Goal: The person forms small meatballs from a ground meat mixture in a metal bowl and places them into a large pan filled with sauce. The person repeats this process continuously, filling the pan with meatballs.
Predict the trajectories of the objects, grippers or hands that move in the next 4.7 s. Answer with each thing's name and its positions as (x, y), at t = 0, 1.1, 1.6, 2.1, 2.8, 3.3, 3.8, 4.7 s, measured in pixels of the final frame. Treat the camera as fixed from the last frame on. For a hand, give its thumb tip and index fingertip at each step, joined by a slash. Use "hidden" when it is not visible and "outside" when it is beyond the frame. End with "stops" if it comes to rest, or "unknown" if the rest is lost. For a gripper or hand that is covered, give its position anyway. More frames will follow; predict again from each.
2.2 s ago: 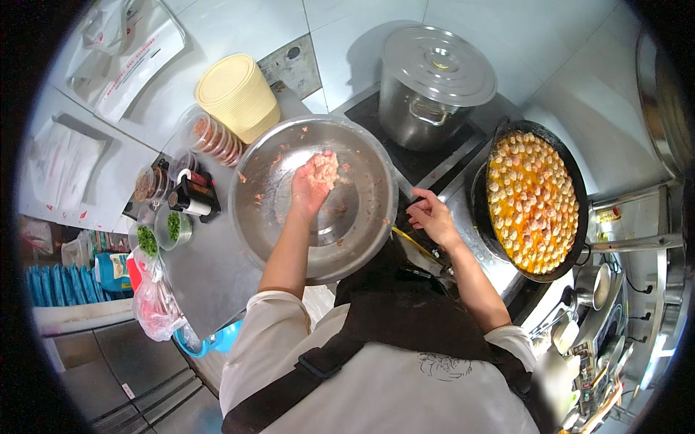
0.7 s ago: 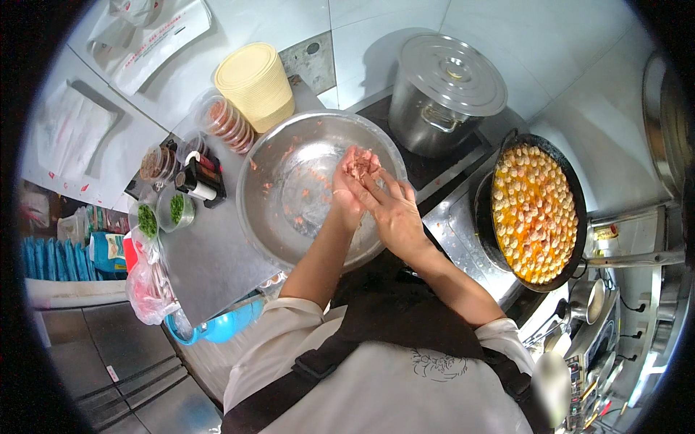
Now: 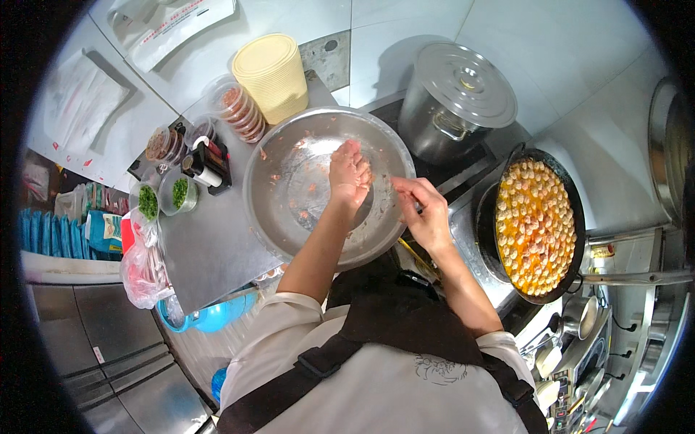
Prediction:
pink ground meat mixture: (362, 171) (347, 164) (370, 154) (384, 175) (377, 175) (387, 184) (380, 181) (390, 184)
small raw meatball: hidden (326, 134) (361, 142) hidden hidden hidden hidden hidden
left hand: (350, 141)/(357, 147) (341, 127)/(346, 125) (379, 144)/(378, 143) (388, 160)/(394, 165) (372, 142)/(391, 136) (372, 157)/(391, 144) (363, 158)/(374, 165) (379, 155)/(403, 151)
right hand: (403, 193)/(395, 181) (408, 206)/(403, 189) (405, 172)/(406, 148) (490, 182)/(484, 175) (372, 199)/(376, 178) (393, 188)/(390, 173) (418, 192)/(404, 181) (394, 199)/(394, 172)

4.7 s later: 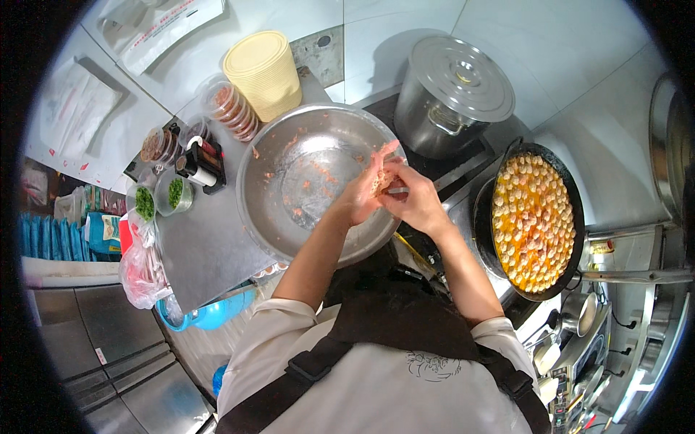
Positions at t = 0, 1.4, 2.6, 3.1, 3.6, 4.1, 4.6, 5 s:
pink ground meat mixture: (382, 181) (380, 181) (367, 164) (336, 144) (350, 140) (405, 182) hidden hidden
left hand: (370, 152)/(396, 147) (361, 151)/(392, 141) (352, 132)/(371, 132) (356, 135)/(349, 141) (373, 139)/(369, 141) (398, 189)/(399, 174) (422, 201)/(429, 190) (410, 198)/(417, 190)
right hand: (386, 196)/(386, 169) (378, 189)/(378, 170) (425, 183)/(421, 165) (425, 192)/(420, 174) (431, 180)/(427, 161) (404, 188)/(404, 174) (470, 209)/(464, 200) (523, 223)/(511, 224)

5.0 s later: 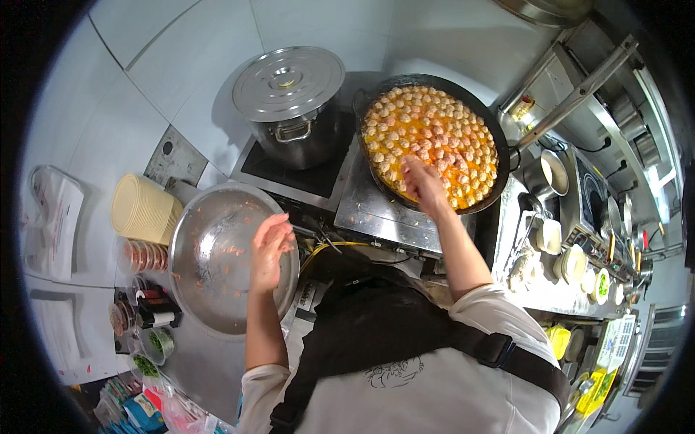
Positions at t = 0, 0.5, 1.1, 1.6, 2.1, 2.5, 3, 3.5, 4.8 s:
long metal ladle: (526, 214) (526, 214) (546, 199) (459, 204) (411, 144) (429, 109) (542, 186) (517, 215) hidden
large domed steel wok lid: (545, 10) (545, 10) (545, 10) (545, 10) (545, 10) (545, 10) (545, 10) (545, 10) outside
left hand: (285, 227)/(286, 216) (276, 227)/(276, 217) (284, 211)/(286, 204) (270, 219)/(272, 212) (245, 238)/(245, 232) (243, 239)/(242, 232) (260, 212)/(261, 205) (249, 204)/(251, 199) (258, 216)/(255, 212)
right hand: (405, 160)/(401, 168) (511, 235)/(528, 224) (541, 256)/(549, 235) (504, 236)/(490, 220) (422, 165)/(418, 158) (441, 143)/(443, 129) (527, 237)/(535, 216) (533, 212)/(536, 209) unknown

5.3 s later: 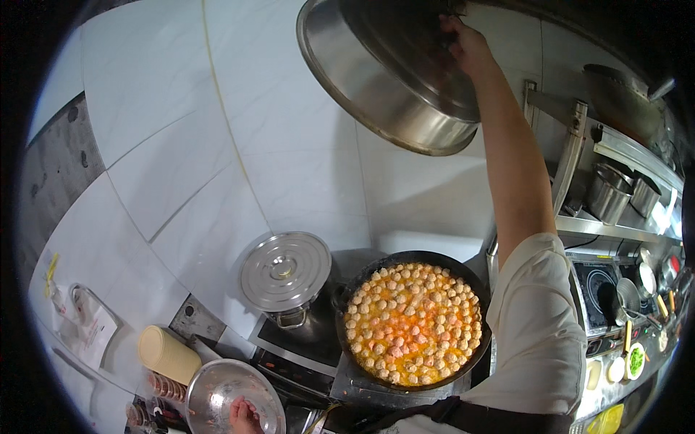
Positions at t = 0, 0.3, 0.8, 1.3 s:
large domed steel wok lid: (393, 65) (392, 129) (406, 312) (408, 323)
left hand: (243, 402)/(242, 399) (244, 403)/(245, 399) (249, 413)/(249, 410) (227, 426)/(225, 422)
right hand: (451, 18)/(443, 23) (447, 68)/(440, 72) (426, 284)/(425, 289) (423, 293)/(424, 291)

